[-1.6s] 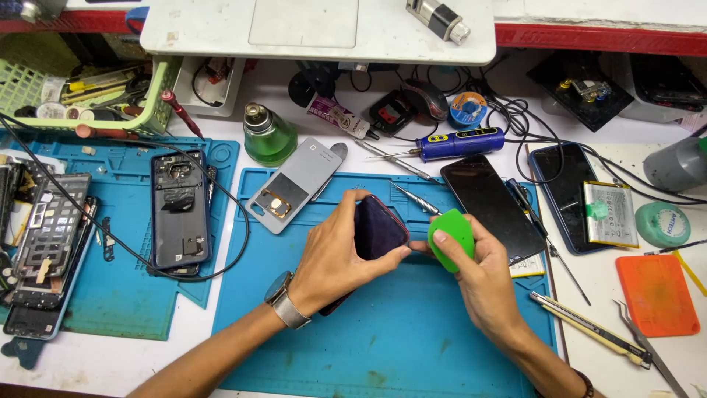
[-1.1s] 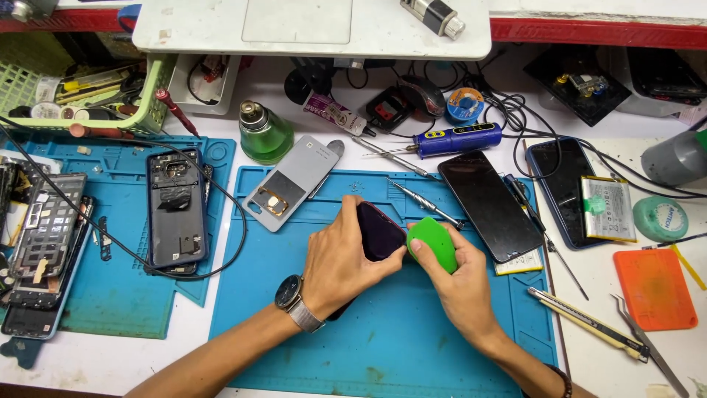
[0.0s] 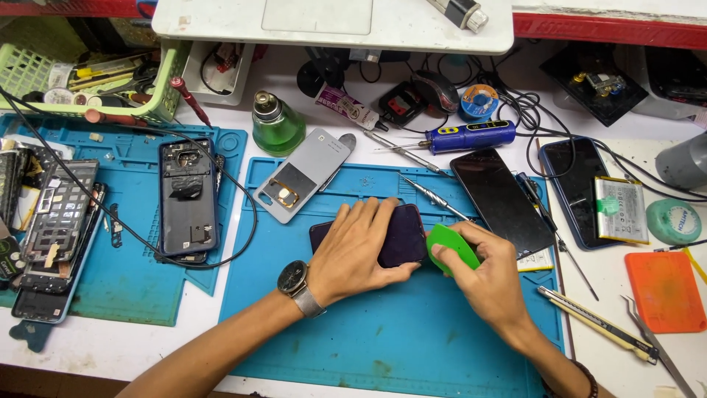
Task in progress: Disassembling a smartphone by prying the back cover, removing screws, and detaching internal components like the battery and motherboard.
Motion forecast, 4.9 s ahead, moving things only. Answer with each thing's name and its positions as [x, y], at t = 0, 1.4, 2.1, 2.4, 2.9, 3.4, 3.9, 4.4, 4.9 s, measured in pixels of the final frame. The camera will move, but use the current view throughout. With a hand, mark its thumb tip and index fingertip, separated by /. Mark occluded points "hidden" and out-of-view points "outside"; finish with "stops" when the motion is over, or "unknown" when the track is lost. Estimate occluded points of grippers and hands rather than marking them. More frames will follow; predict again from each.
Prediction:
smartphone with dark screen: [373, 237] [378, 243] [384, 249] [385, 252] [380, 249] [380, 251] [381, 241] [379, 232] [386, 243]
green plastic pry card: [452, 249] [454, 229] [457, 227] [456, 231] [457, 237] [451, 236] [471, 231] [458, 240] [449, 250]
left hand: [417, 267]/[396, 206] [416, 273]/[408, 212] [414, 292]/[424, 222] [411, 298]/[426, 227] [412, 292]/[420, 223] [411, 296]/[421, 224] [407, 260]/[403, 221] [370, 202]/[375, 199] [383, 205]/[385, 204]
right hand: [436, 248]/[436, 253] [432, 224]/[428, 225] [433, 237]/[430, 242] [434, 245]/[437, 251] [434, 234]/[432, 237] [429, 235]/[425, 243] [446, 231]/[441, 235] [441, 243]/[435, 244] [431, 248]/[429, 251]

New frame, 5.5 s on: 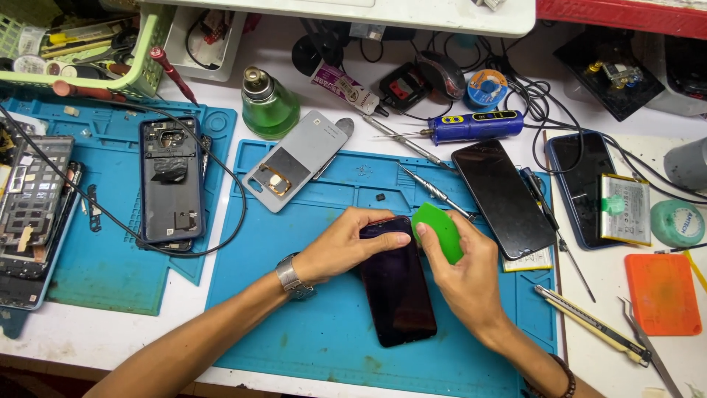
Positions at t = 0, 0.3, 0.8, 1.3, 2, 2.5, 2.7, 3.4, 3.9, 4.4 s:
smartphone with dark screen: [397, 281] [390, 285] [392, 274] [375, 279] [360, 235] [363, 240] [366, 241] [360, 239] [367, 233] [369, 237]
green plastic pry card: [437, 232] [434, 227] [447, 223] [436, 226] [445, 235] [440, 230] [442, 228] [456, 215] [449, 222] [449, 216]
left hand: [408, 237]/[408, 242] [413, 244]/[409, 245] [388, 216]/[395, 227] [389, 216]/[390, 228] [385, 263]/[388, 176] [400, 269]/[397, 204] [400, 270]/[400, 207] [393, 267]/[395, 204] [403, 265]/[391, 203] [405, 268]/[392, 205]
right hand: [419, 227]/[418, 233] [409, 219]/[409, 224] [423, 215]/[420, 223] [414, 223]/[409, 228] [426, 233]/[420, 237] [424, 224]/[421, 228] [426, 222]/[424, 226] [441, 210]/[435, 208] [424, 214]/[424, 215] [429, 211]/[425, 215]

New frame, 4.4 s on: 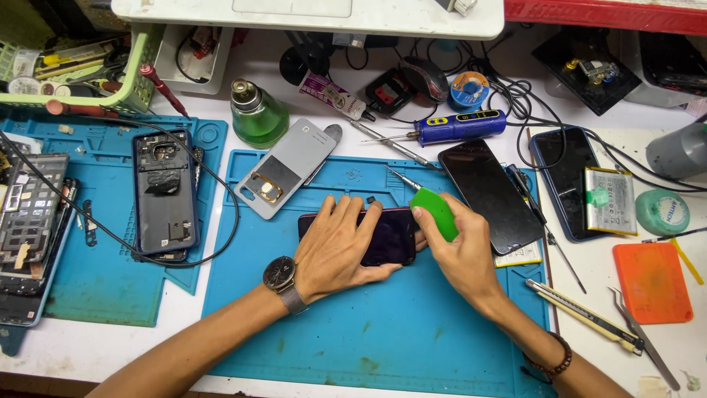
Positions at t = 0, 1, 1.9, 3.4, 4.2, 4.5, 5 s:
smartphone with dark screen: [360, 238] [357, 242] [375, 263] [329, 217] [322, 209] stops
green plastic pry card: [434, 213] [397, 259] stops
silver precision screwdriver: [410, 182] [410, 182] [410, 182] [417, 196] [391, 249] [387, 260] [385, 259]
red phone midframe: hidden [357, 242] [375, 263] [329, 217] [322, 209] stops
left hand: [396, 267]/[381, 206] [343, 186]/[399, 222] [372, 212]/[411, 236] [284, 179]/[344, 186] [276, 178]/[339, 179] [283, 175]/[346, 183] [281, 176]/[345, 183]
right hand: [417, 210]/[413, 214] [421, 223]/[410, 204] [405, 238]/[418, 214] [438, 205]/[446, 211] [400, 263]/[406, 256] [391, 271]/[389, 250] [390, 268]/[386, 250]

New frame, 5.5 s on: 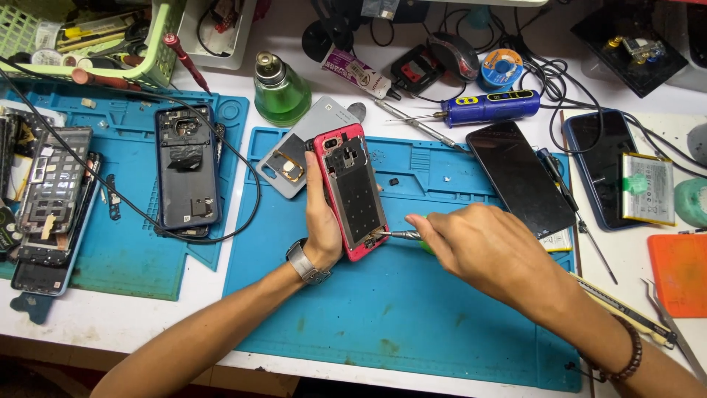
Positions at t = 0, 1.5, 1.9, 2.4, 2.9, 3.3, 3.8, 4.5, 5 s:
left hand: [307, 159]/[371, 162] [304, 157]/[368, 162] [304, 156]/[368, 163] [302, 156]/[367, 162] [302, 155]/[367, 162] [302, 157]/[367, 163] [303, 155]/[368, 163] [303, 149]/[368, 161] [348, 158]/[369, 163]
right hand: [415, 227]/[462, 252] [400, 248]/[438, 234] [403, 251]/[442, 249] [408, 243]/[440, 242] [408, 242]/[441, 241] [409, 242]/[440, 238] [398, 254]/[417, 213] [405, 235]/[414, 225] [415, 236]/[418, 222]

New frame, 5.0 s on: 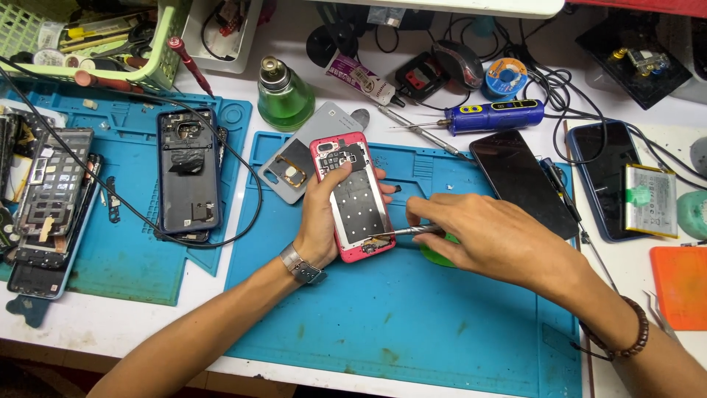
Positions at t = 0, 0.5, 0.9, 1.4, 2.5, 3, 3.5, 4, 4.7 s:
smartphone with dark screen: [352, 197] [351, 197] [351, 196] [350, 196] [350, 198] [351, 197] [352, 195] [354, 196] [384, 224]
silver precision screwdriver: [415, 230] [417, 233] [416, 234] [423, 238] [428, 219] [445, 198] [430, 213] [411, 232] [501, 135]
red phone midframe: [352, 197] [351, 197] [351, 196] [350, 196] [350, 198] [351, 197] [352, 195] [378, 185] [457, 127]
silver Oppo battery: hidden hidden hidden hidden hidden hidden hidden [363, 206] [383, 237]
left hand: [351, 163]/[372, 169] [348, 163]/[361, 163] [348, 165]/[356, 161] [347, 165]/[357, 162] [347, 165]/[355, 162] [315, 159]/[365, 161] [316, 160]/[367, 158] [344, 162]/[361, 163] [367, 176]/[420, 204]
right hand: [418, 243]/[421, 229] [415, 244]/[419, 234] [416, 247]/[419, 235] [424, 256]/[434, 230] [442, 240]/[452, 227] [459, 208]/[472, 210] [454, 196]/[470, 198] [386, 244]/[401, 212] [474, 147]/[507, 115]

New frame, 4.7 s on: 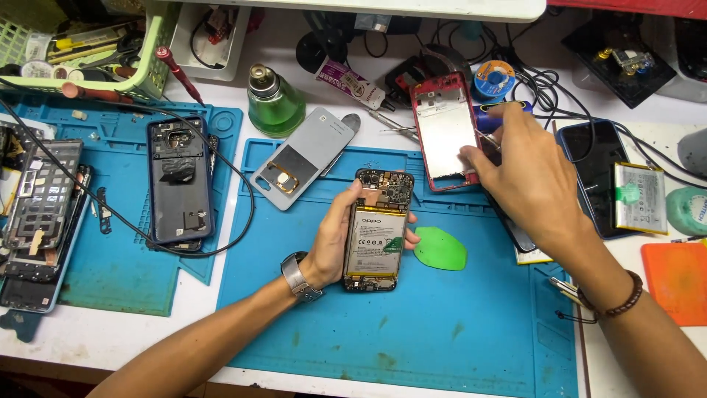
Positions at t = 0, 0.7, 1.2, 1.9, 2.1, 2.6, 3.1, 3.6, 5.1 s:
smartphone with dark screen: [377, 230] [379, 234] [381, 236] [354, 206] [357, 207] [359, 209] [356, 210] [353, 210] [344, 221]
silver precision screwdriver: [489, 139] [420, 207] [421, 201] [404, 224] [399, 226] [402, 220] [393, 227] [405, 213] [404, 229]
silver Oppo battery: [376, 243] [378, 246] [381, 248] [361, 217] [363, 218] [366, 220] [365, 221] [362, 222] [358, 232]
left hand: [358, 183]/[411, 209] [361, 183]/[397, 214] [362, 186]/[409, 214] [320, 179]/[370, 175] [327, 187]/[375, 175] [331, 194]/[377, 177] [367, 203]/[374, 177] [386, 200]/[380, 182] [316, 186]/[361, 188]
right hand: [463, 151]/[495, 119] [398, 216]/[385, 206] [392, 218]/[394, 205] [385, 229]/[381, 210] [388, 225]/[381, 205] [392, 218]/[385, 211] [388, 232]/[388, 220] [379, 234]/[386, 210] [384, 221]/[393, 226]

